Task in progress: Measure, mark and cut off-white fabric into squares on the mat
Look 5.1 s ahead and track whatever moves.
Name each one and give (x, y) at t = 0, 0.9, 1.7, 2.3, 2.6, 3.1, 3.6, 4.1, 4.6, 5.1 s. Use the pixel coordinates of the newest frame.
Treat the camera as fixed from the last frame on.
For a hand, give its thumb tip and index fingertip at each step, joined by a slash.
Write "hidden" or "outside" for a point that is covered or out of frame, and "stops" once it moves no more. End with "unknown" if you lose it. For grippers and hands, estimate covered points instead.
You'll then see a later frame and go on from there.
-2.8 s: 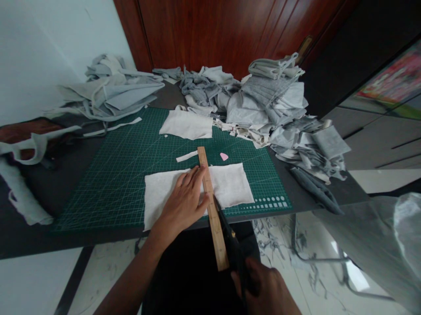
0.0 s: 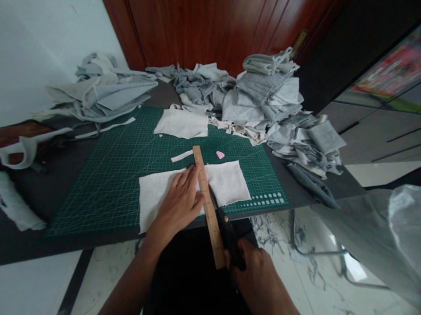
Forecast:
black tailor's scissors: (224, 221) (229, 224) (218, 211) (220, 210) (220, 210) (224, 215) (217, 203) (214, 197) (218, 199) (228, 194)
small off-white fabric square: hidden hidden hidden hidden hidden hidden hidden (226, 180) (227, 178) (235, 176)
right hand: (234, 259)/(232, 257) (238, 256)/(246, 267) (225, 241)/(227, 247) (230, 243)/(228, 241) (224, 238)/(229, 244) (235, 255)/(237, 247) (216, 235)/(230, 234) (210, 223)/(225, 220) (221, 222)/(228, 219) (226, 215)/(235, 218)

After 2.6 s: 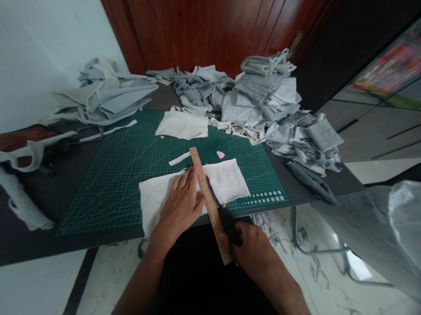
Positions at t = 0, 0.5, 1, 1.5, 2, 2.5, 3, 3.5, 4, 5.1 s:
black tailor's scissors: (221, 208) (226, 213) (219, 201) (216, 196) (219, 198) (229, 193) (236, 210) (265, 197) (267, 192) (167, 149)
wooden ruler: (210, 204) (210, 204) (211, 203) (210, 205) (211, 204) (212, 205) (212, 205) (213, 206) (197, 212) (159, 209)
larger off-white fabric piece: (172, 199) (172, 200) (172, 200) (173, 200) (173, 201) (175, 199) (175, 200) (176, 199) (171, 197) (140, 194)
small off-white fabric square: hidden hidden hidden (227, 178) (228, 177) (236, 175) (249, 172) stops
left hand: (201, 192)/(199, 167) (201, 192)/(199, 167) (200, 191)/(199, 166) (199, 191)/(195, 163) (200, 192)/(195, 163) (200, 192)/(197, 167) (200, 191)/(205, 173) (205, 193)/(206, 178) (190, 192)/(198, 176) (161, 181)/(164, 163)
right hand: (226, 235)/(231, 241) (237, 252)/(239, 244) (218, 232)/(232, 231) (211, 221)/(227, 218) (222, 220)/(230, 217) (228, 214)/(236, 216) (241, 242)/(252, 238) (261, 223)/(264, 227) (264, 215)/(268, 216) (178, 171)/(185, 161)

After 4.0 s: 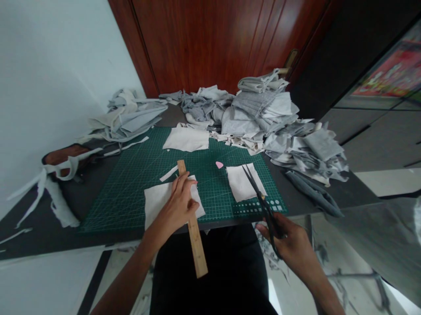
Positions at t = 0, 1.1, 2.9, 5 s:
black tailor's scissors: (262, 200) (172, 160) (207, 146) (202, 153)
wooden ruler: (191, 217) (160, 214) (88, 211) (88, 211)
larger off-white fabric piece: (173, 204) (148, 200) (191, 170) (189, 181)
left hand: (190, 200)/(198, 185) (166, 189)/(169, 173) (185, 146)/(184, 156) (189, 155)/(186, 160)
right hand: (257, 224)/(264, 225) (181, 180)/(187, 171) (215, 163)/(218, 157) (213, 170)/(219, 165)

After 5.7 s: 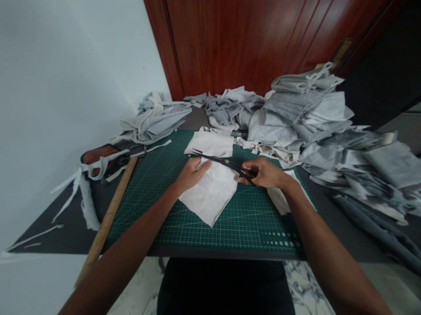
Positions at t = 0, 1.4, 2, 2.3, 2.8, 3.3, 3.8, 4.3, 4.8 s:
larger off-white fabric piece: (210, 192) (208, 179) (210, 183) stops
left hand: (212, 161)/(206, 170) (203, 154)/(208, 158) (207, 156)/(211, 161) (207, 157)/(211, 163) (210, 158)/(212, 164) (210, 157)/(212, 163) (208, 157)/(210, 163) (205, 161)/(209, 162) (206, 159)/(209, 161)
right hand: (236, 183)/(253, 177) (251, 172)/(250, 164) (249, 172)/(249, 164) (248, 173)/(247, 165) (245, 174)/(247, 167) stops

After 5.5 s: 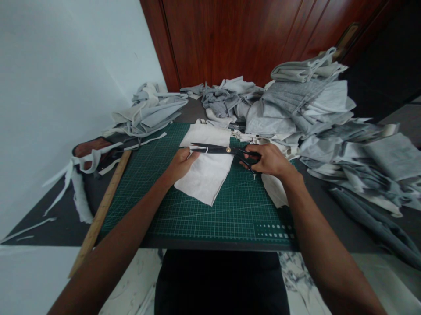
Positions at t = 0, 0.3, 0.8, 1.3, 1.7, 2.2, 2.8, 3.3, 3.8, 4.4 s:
left hand: (201, 151)/(193, 162) (201, 151)/(208, 150) (201, 149)/(210, 147) (201, 149)/(208, 149) (202, 154)/(208, 154) (203, 154)/(205, 158) (202, 153)/(207, 158) (202, 154)/(201, 161) (202, 154)/(205, 157) (202, 154)/(202, 160)

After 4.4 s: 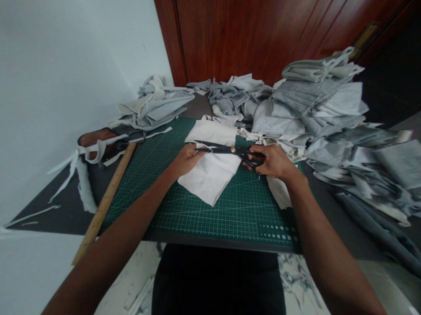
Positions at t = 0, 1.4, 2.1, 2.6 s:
left hand: (207, 151)/(207, 156) (208, 148)/(209, 155) (212, 152)/(200, 163) (212, 154)/(204, 163)

